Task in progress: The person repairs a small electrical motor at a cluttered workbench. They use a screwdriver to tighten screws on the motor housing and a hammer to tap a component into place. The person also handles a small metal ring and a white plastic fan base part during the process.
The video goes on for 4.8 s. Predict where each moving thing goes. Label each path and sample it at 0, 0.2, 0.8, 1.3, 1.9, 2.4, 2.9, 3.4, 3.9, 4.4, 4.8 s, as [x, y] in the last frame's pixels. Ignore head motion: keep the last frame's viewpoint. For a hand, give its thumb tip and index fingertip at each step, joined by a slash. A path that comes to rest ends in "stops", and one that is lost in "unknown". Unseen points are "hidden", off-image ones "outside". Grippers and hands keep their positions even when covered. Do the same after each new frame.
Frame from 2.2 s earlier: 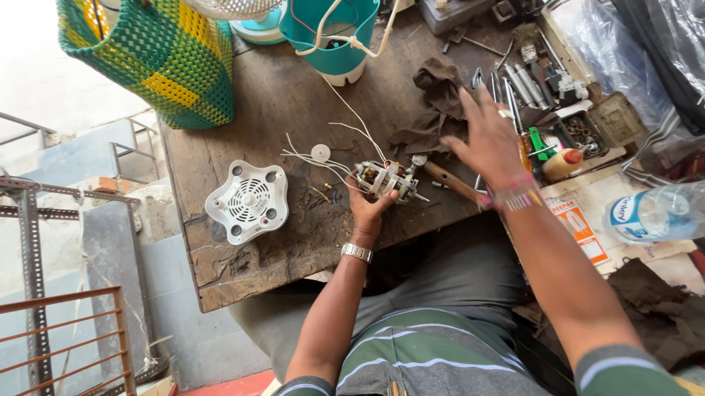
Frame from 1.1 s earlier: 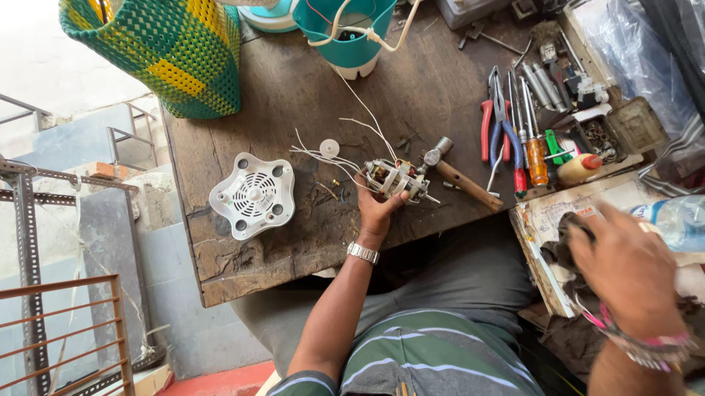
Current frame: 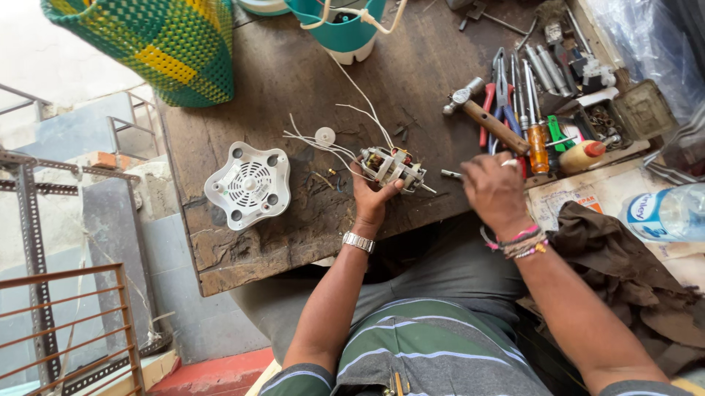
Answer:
small electric motor with white wires: [392, 169] [393, 170] [393, 169] [376, 178] [366, 174] [389, 160] [393, 161] stops
metal T-handle socket wrench: [456, 176] [460, 175] [475, 154] [475, 154] [475, 154] [475, 154] [468, 153] [487, 152] stops
long dark bolt: hidden hidden hidden [406, 161] [409, 157] [440, 159] stops
left hand: [399, 183]/[370, 153] [402, 184]/[372, 155] [401, 182]/[373, 154] [383, 189]/[355, 162] [372, 184]/[346, 160] [394, 168]/[373, 146] [398, 172]/[373, 146] stops
right hand: [464, 179]/[464, 166] [467, 184]/[466, 173] [434, 176]/[436, 164] [433, 177]/[434, 171] [410, 163]/[418, 160] [446, 170]/[446, 161] [467, 171]/[465, 161] [442, 178]/[444, 169] [447, 178]/[450, 170] [456, 173]/[457, 167] [571, 170]/[616, 156]

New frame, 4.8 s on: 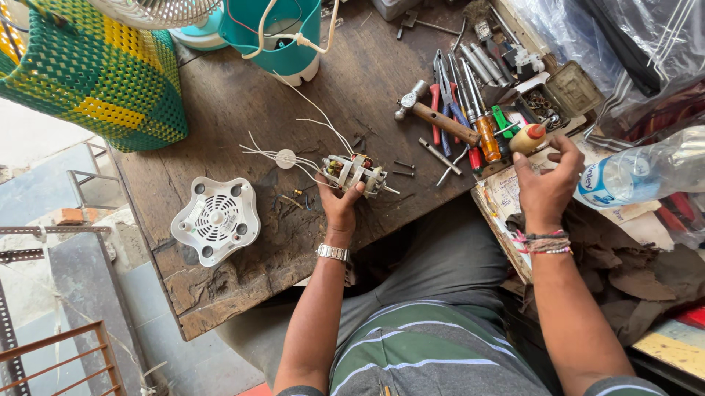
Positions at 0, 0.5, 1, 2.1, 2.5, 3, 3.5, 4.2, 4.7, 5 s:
oil squeeze bottle with red cap: [527, 140] [529, 140] [447, 168] [424, 165] [430, 168] [424, 165] [423, 165] [429, 169] [421, 176] [422, 176]
right hand: [518, 156]/[554, 137] [520, 148]/[549, 139] [442, 177]/[456, 151] [419, 176]/[434, 152] [424, 178]/[439, 154] [419, 176]/[434, 152] [416, 176]/[431, 151] [423, 179]/[438, 154] [416, 187]/[431, 162] [418, 187]/[431, 162]

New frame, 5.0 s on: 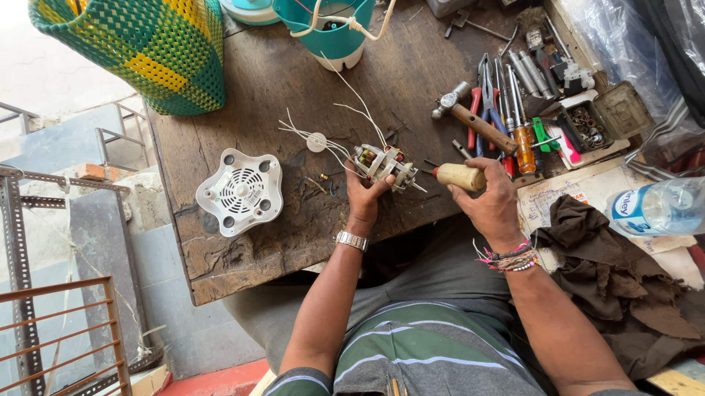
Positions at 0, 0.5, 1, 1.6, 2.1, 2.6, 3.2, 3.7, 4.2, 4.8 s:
oil squeeze bottle with red cap: [458, 176] [465, 177] [462, 178] [511, 163] [605, 152] [566, 160] stops
long dark bolt: [425, 171] [425, 171] [425, 171] [425, 171] [425, 171] [425, 171] [430, 172] [413, 183] [407, 184] [406, 186]
right hand: [452, 187]/[470, 164] [457, 188]/[475, 165] [455, 188]/[474, 165] [515, 166]/[530, 156] [583, 163]/[628, 147] [530, 176]/[542, 172] [442, 178]/[442, 172] [417, 189]/[421, 181] [411, 188]/[413, 181] [409, 188]/[412, 183]

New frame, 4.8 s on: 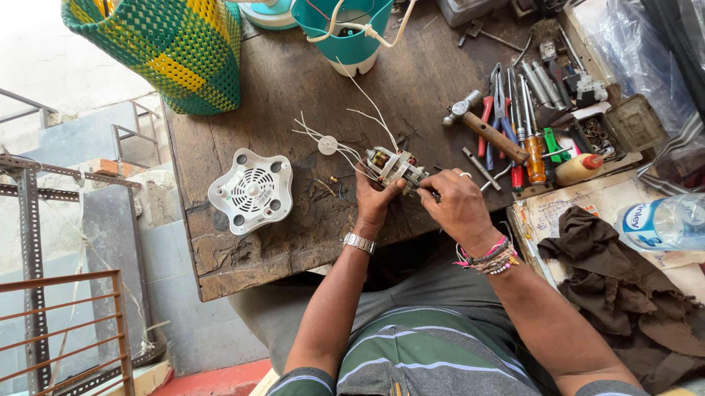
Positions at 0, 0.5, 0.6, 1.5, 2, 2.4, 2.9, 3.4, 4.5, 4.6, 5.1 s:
small electric motor with white wires: [394, 169] [392, 168] [392, 168] [388, 165] [387, 165] [386, 164] [386, 162] [386, 162] [371, 158] stops
long dark bolt: [438, 167] hidden hidden hidden hidden hidden hidden hidden [426, 161] [413, 165] [399, 173]
left hand: [403, 181]/[376, 156] [399, 180]/[375, 154] [400, 182]/[376, 155] [393, 179]/[372, 154] [393, 178]/[372, 155] [388, 175]/[372, 155] [372, 155]/[381, 151] [387, 168]/[372, 154] [343, 157]/[369, 144] [342, 156]/[371, 145] [336, 159]/[370, 149]
right hand: [421, 192]/[424, 186] [416, 186]/[422, 178] [415, 185]/[421, 175] [406, 178]/[420, 166] [403, 178]/[412, 169] [402, 175]/[409, 165] [396, 178]/[407, 159] [400, 170]/[403, 163] [434, 170]/[436, 166] [421, 173]/[421, 168] [407, 181]/[407, 177]

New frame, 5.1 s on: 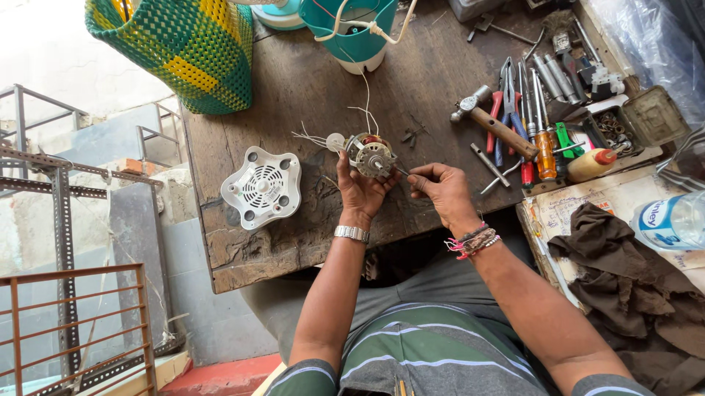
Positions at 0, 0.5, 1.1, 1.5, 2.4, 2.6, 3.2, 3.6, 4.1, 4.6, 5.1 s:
small electric motor with white wires: [371, 156] [371, 156] [371, 157] [371, 157] [367, 161] [365, 166] [350, 165] [374, 168] [381, 168] stops
long dark bolt: [402, 169] [393, 167] [394, 167] [394, 168] [390, 170] [390, 178] [400, 182] [397, 181] [407, 173] stops
left hand: [339, 156]/[374, 146] [340, 157]/[374, 147] [339, 157]/[372, 147] [339, 159]/[371, 147] [336, 160]/[369, 149] [332, 161]/[372, 150] [326, 166]/[375, 155] [342, 164]/[377, 152] [355, 169]/[379, 152] [361, 178]/[380, 155] [358, 179]/[378, 154]
right hand: [410, 178]/[410, 174] [398, 170]/[400, 169] [393, 169]/[398, 169] [395, 170]/[399, 168] [390, 172]/[394, 171] [395, 182]/[396, 179] [402, 186]/[403, 185] [398, 182]/[400, 176] [406, 175]/[405, 172] stops

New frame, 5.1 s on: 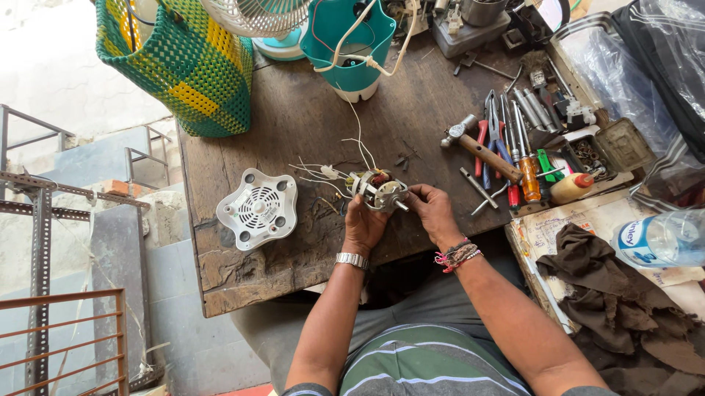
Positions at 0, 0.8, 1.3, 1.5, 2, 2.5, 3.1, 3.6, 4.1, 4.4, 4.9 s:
small electric motor with white wires: [379, 190] [373, 192] [375, 191] [375, 190] [378, 189] [380, 188] [392, 183] stops
metal T-handle socket wrench: [479, 188] [479, 188] [479, 188] [479, 188] [479, 188] [476, 187] [460, 201] [434, 206] [429, 205] [427, 204] [432, 207]
left hand: [358, 196]/[376, 173] [350, 194]/[372, 175] [352, 195]/[373, 175] [352, 194]/[374, 174] [355, 193]/[376, 174] [360, 190]/[382, 174] [380, 186]/[377, 172] [385, 190]/[378, 175] [387, 192]/[377, 176] [389, 192]/[376, 176] [393, 193]/[379, 177]
right hand: [403, 194]/[402, 193] [398, 201]/[397, 198] [406, 200]/[405, 197] [423, 204]/[423, 199] [500, 178]/[508, 160] [489, 210]/[483, 203] [479, 208]/[487, 200] [450, 217]/[455, 206] [445, 216]/[449, 204] [445, 216]/[449, 203] [455, 210]/[457, 193]

